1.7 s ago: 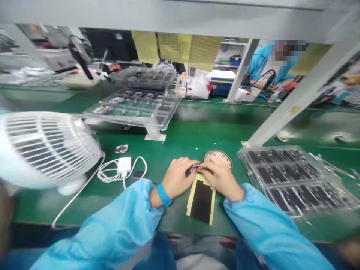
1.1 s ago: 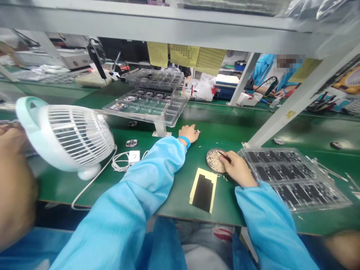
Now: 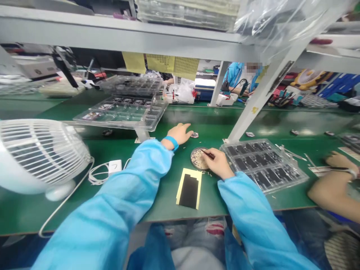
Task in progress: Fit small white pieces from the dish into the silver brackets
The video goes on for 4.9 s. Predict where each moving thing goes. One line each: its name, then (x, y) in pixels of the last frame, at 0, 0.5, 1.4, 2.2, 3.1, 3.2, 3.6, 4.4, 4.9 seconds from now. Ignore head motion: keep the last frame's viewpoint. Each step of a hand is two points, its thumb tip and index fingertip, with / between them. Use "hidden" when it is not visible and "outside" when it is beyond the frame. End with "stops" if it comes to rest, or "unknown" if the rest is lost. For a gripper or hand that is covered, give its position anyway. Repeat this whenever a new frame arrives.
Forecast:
black tweezers: (208, 154) (214, 163) (219, 166) (206, 166) (219, 172) (218, 173) (213, 177) (212, 180) (211, 180)
silver bracket: hidden hidden (185, 167) (187, 173) (191, 175) stops
left hand: (193, 131)/(191, 124) (141, 189)/(143, 181) (186, 164)/(188, 168) (187, 172)/(186, 175) (195, 171)/(192, 170) stops
right hand: (204, 153)/(204, 156) (210, 167)/(217, 176) (210, 169)/(210, 169) (198, 169)/(199, 168) (209, 173)/(210, 171) (208, 174)/(208, 171) (204, 177)/(202, 175) (202, 178)/(200, 175) (201, 177)/(198, 176)

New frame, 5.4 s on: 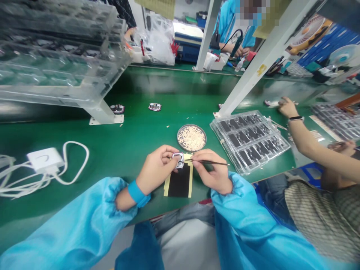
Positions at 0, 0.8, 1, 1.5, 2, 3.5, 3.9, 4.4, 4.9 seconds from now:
black tweezers: (207, 162) (206, 159) (212, 162) (280, 118) hidden (188, 141) (190, 140) (188, 144) (196, 142)
silver bracket: (178, 160) (177, 158) (180, 157) (181, 159) (181, 159) (178, 146) stops
left hand: (183, 157)/(178, 153) (181, 156)/(176, 149) (183, 156)/(176, 148) (184, 155)/(177, 151) (175, 149)/(179, 149) (177, 154)/(174, 139) (179, 153)/(176, 140) (182, 153)/(179, 146) (176, 152)/(180, 147)
right hand: (195, 164)/(194, 161) (197, 162)/(196, 161) (208, 167)/(205, 167) (279, 120)/(284, 125) unknown

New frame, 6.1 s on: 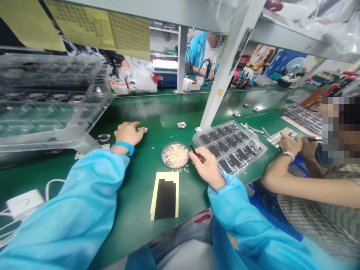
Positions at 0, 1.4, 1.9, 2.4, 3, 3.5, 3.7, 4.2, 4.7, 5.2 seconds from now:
black tweezers: (197, 154) (180, 169) (178, 179) (180, 178) (183, 182) (241, 119) (238, 120) (230, 120) (221, 121) (166, 164)
silver bracket: (143, 130) (120, 138) stops
silver bracket: (182, 125) (153, 188) (153, 189) (153, 188) (156, 189) (162, 176) (161, 174) (163, 176) (158, 180) (148, 166)
left hand: (147, 129)/(144, 125) (159, 182)/(165, 178) (159, 183)/(167, 176) (156, 185)/(166, 177) (160, 186)/(163, 179) (161, 177)/(160, 166) (160, 176)/(159, 165) (163, 180)/(162, 165) (162, 172)/(162, 168) (152, 167)/(154, 157)
right hand: (191, 155)/(190, 158) (170, 175)/(172, 173) (166, 184)/(166, 182) (168, 185)/(168, 182) (177, 188)/(177, 189) (237, 124)/(241, 124) (232, 126)/(239, 123) (233, 128)/(243, 124) (216, 125)/(216, 125) (158, 168)/(158, 160)

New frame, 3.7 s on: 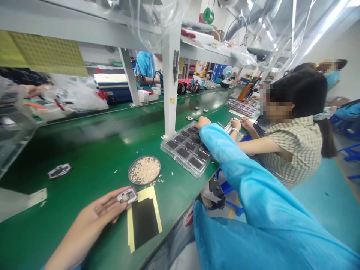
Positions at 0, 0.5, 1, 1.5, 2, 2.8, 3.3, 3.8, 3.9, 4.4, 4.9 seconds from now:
black tweezers: (196, 121) (189, 123) (181, 126) (131, 183) (135, 179) (134, 179) (135, 177) (134, 178) (135, 176) (136, 180) (136, 183)
silver bracket: (127, 197) (130, 196) (126, 202) (115, 193) (120, 189) (120, 190) (120, 190) (125, 190) stops
left hand: (128, 200)/(127, 188) (132, 202)/(131, 187) (129, 194)/(130, 191) (115, 194)/(118, 182) (125, 197)/(119, 181) (123, 195)/(117, 182) (124, 194)/(121, 183) (126, 194)/(124, 185) (126, 192)/(124, 183) stops
right hand: (193, 127)/(199, 123) (195, 128)/(202, 123) (177, 130)/(178, 130) (123, 191)/(122, 183) (126, 187)/(134, 179) (124, 188)/(134, 181) (120, 192)/(125, 184) (124, 191)/(126, 187) (125, 188)/(127, 185) stops

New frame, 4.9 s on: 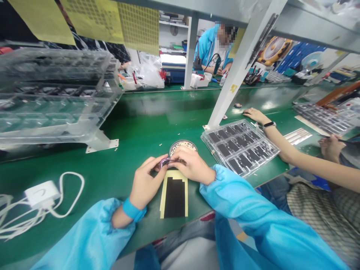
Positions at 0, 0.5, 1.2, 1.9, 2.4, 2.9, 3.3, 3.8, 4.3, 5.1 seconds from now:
black tweezers: (178, 161) (191, 146) (215, 158) (217, 159) (211, 160) (210, 162) (187, 167) (195, 166) (200, 166) (192, 179)
silver bracket: (165, 162) (148, 126) (126, 131) stops
silver bracket: hidden hidden hidden hidden hidden hidden (163, 171) (159, 172) (164, 177) (166, 180)
yellow sheet with black adhesive strips: (174, 195) (174, 195) (174, 195) (174, 195) (174, 195) (174, 195) (174, 195) (182, 194) (178, 196) (178, 196)
left hand: (166, 165)/(168, 156) (149, 130)/(147, 126) (67, 161)/(68, 140) (69, 103)/(70, 102) unknown
right hand: (171, 163)/(170, 162) (185, 147)/(185, 147) (209, 161)/(206, 161) (210, 161)/(206, 162) (207, 161)/(202, 164) (199, 167)/(198, 166) (179, 172)/(181, 169) (187, 170)/(190, 168) (191, 170)/(193, 168) (180, 182)/(178, 180)

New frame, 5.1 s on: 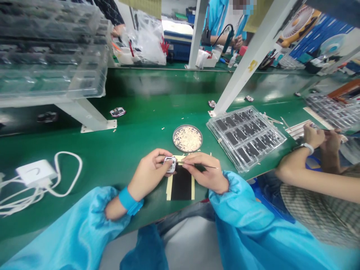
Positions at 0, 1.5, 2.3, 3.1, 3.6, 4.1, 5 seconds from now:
black tweezers: (198, 165) (201, 165) (204, 177) (289, 126) (275, 121) (265, 117) (187, 136)
silver bracket: (170, 164) (169, 163) (172, 171) (167, 164) (168, 159) (169, 154) (168, 143)
left hand: (178, 160)/(171, 157) (177, 163)/(172, 154) (179, 171)/(180, 159) (177, 164)/(169, 151) unknown
right hand: (186, 167)/(184, 165) (197, 171)/(196, 171) (185, 178)/(182, 175) (284, 121)/(256, 131) unknown

